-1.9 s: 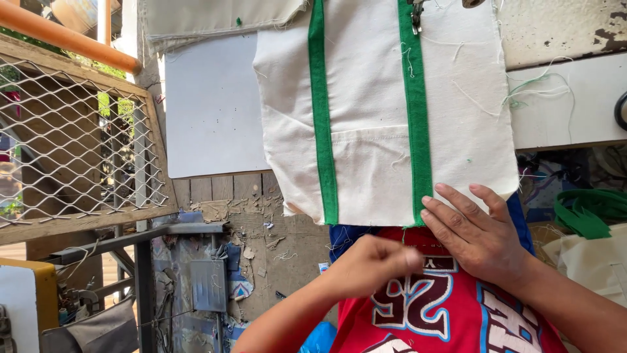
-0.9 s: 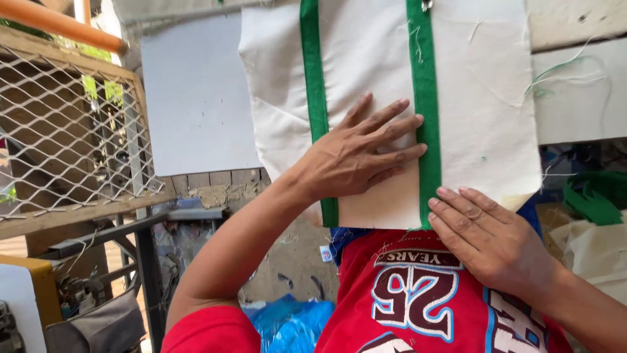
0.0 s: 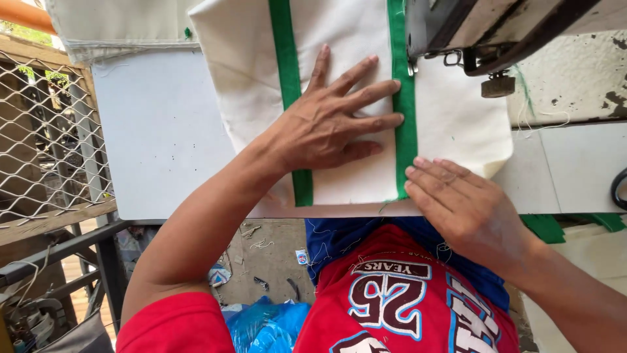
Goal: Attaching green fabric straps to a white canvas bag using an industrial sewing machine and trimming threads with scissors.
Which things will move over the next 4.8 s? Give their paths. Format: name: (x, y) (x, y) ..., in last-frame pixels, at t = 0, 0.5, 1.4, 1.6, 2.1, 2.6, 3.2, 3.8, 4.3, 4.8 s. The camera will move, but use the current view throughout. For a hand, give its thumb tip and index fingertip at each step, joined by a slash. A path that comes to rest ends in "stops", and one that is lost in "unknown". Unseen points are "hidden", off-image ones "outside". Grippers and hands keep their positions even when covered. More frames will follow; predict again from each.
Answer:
white canvas bag panel with green strap: (353, 93) (346, 45) (324, 11) (326, 7) (319, 3) outside (341, 103) (350, 156) (357, 146) (328, 147)
left hand: (379, 150)/(403, 119) (373, 82)/(399, 63) (372, 97)/(395, 101) (376, 67)/(391, 77) (372, 60)/(392, 71) (375, 66)/(392, 71) (409, 127)/(419, 85) (320, 145)/(272, 100) (229, 88)/(216, 25) (138, 155)/(121, 123)
right hand: (421, 194)/(405, 185) (414, 121)/(404, 119) (423, 124)/(408, 100) (419, 112)/(416, 84) (436, 115)/(442, 77) (442, 89)/(442, 70) (450, 72)/(461, 69) (453, 70)/(464, 73) (423, 136)/(422, 109) (419, 137)/(416, 109)

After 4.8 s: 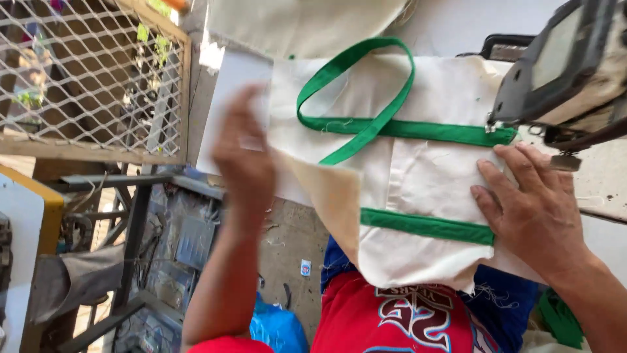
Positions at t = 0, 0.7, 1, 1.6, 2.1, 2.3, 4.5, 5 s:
white canvas bag panel with green strap: (392, 172) (387, 159) (385, 157) (377, 148) (376, 144) (379, 141) (367, 134) (372, 132)
left hand: (265, 127)/(268, 101) (470, 190)/(476, 134) (469, 186)/(475, 135) (472, 177)/(489, 134) (470, 175)/(488, 134) (468, 174)/(488, 134) (456, 162)/(481, 122) (461, 159)/(482, 116)

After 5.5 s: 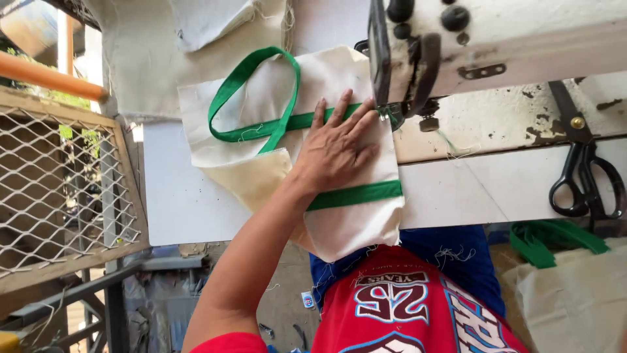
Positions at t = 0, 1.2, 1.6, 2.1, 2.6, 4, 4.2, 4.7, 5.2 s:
white canvas bag panel with green strap: (299, 152) (454, 190) (430, 199) (424, 184) (427, 160) (423, 137) (419, 135) (416, 141) (409, 138)
left hand: (376, 145)/(377, 106) (381, 162)/(376, 145) (388, 183)/(384, 153) (389, 178)/(382, 148) (388, 155)/(381, 123) (398, 159)/(385, 116) (396, 155)/(382, 112) (394, 163)/(388, 129) (390, 168)/(389, 141)
right hand: (578, 171)/(580, 191) (520, 145)/(519, 121) (410, 206)/(395, 186) (406, 196)/(394, 181) (403, 168)/(393, 155) (405, 190)/(398, 170) (404, 184)/(397, 163) (425, 200)/(433, 183) (402, 198)/(396, 187)

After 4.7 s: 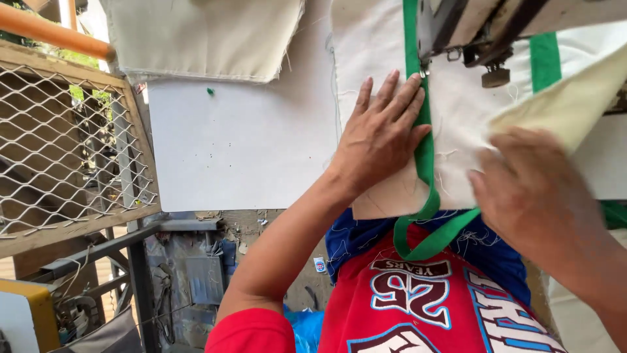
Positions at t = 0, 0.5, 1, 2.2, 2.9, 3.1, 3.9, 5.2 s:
white canvas bag panel with green strap: (460, 103) (451, 100) (451, 98) (450, 90) (448, 76) (438, 63) (434, 37) outside
left hand: (428, 130)/(425, 89) (423, 136)/(425, 103) (416, 125)/(418, 96) (418, 135)/(420, 118) (408, 105)/(410, 99) (407, 88)/(411, 81) (402, 48)/(426, 17) outside
right hand: (465, 175)/(477, 156) (435, 172)/(430, 159) (429, 169)/(428, 156) (433, 159)/(425, 149) (427, 128)/(424, 124) (423, 112)/(420, 107) (431, 114)/(426, 109) (439, 197)/(435, 170)

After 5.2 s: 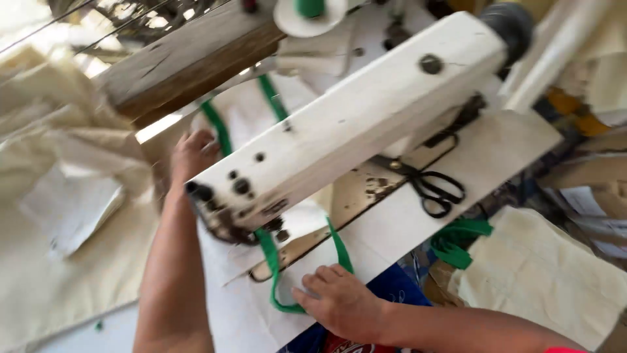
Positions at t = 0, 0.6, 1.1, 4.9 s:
white canvas bag panel with green strap: (265, 142) (206, 238) (198, 233) (179, 290)
left hand: (217, 148)/(218, 143) (182, 304)/(178, 292) (259, 256)/(262, 233) (248, 243)/(212, 223)
right hand: (308, 309)/(295, 290) (328, 196)/(328, 202) (295, 249)/(285, 227) unknown

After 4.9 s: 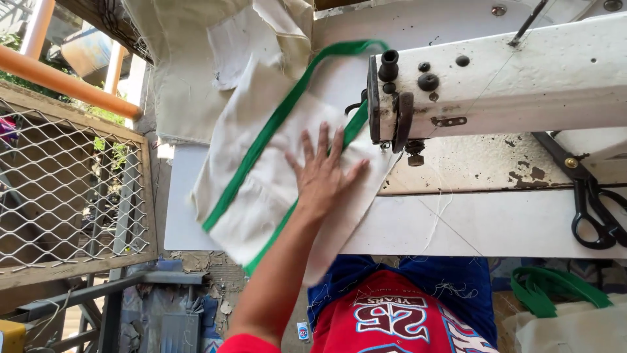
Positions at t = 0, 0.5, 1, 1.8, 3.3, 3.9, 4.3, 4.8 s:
white canvas bag panel with green strap: (289, 172) (280, 218) (284, 219) (294, 229) (282, 234) (256, 257) (256, 257) (247, 242)
large black scissors: (578, 172) (578, 172) (578, 172) (391, 208) (508, 177) (498, 186) (498, 186) (434, 248)
left hand: (364, 166)/(340, 132) (332, 183)/(326, 162) (334, 176)/(333, 175) (328, 170)/(331, 178) (318, 171)/(314, 160) (265, 236)/(247, 226) (334, 176)/(319, 137) (264, 235)/(255, 233)

